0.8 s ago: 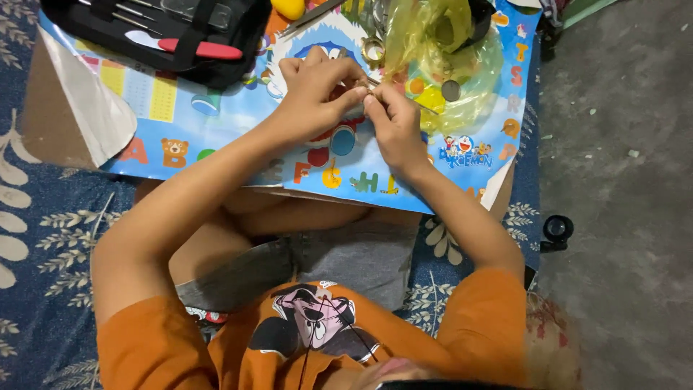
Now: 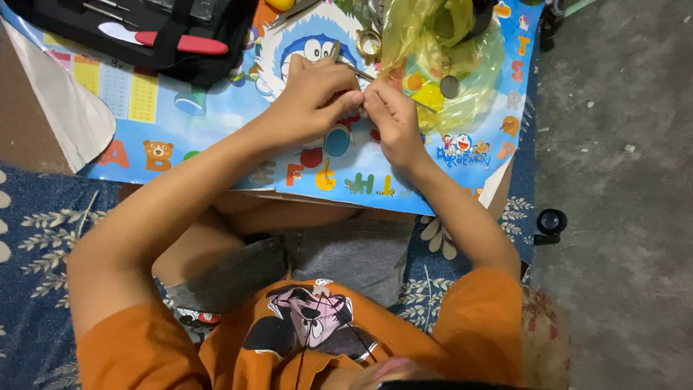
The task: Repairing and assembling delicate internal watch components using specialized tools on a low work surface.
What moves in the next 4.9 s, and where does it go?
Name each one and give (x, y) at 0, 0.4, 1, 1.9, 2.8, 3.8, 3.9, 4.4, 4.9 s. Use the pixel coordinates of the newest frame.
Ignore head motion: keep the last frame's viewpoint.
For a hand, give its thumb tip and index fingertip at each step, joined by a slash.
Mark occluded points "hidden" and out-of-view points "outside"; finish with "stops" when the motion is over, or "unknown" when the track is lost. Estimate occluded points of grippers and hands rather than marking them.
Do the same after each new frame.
small metal watch part: (363, 94) (359, 95) (356, 95) (358, 114) (375, 109) (368, 94) stops
left hand: (360, 98)/(349, 104) (354, 89)/(350, 96) (354, 83)/(341, 98) (357, 92)/(349, 125) (335, 50)/(331, 62) (354, 97)/(355, 99) stops
right hand: (367, 96)/(366, 114) (355, 103)/(360, 116) (355, 103)/(364, 116) (356, 116)/(366, 116) (367, 110)/(368, 108) (371, 102)/(370, 96) (369, 100)/(369, 95) (368, 101)/(369, 95) (373, 95)/(373, 93)

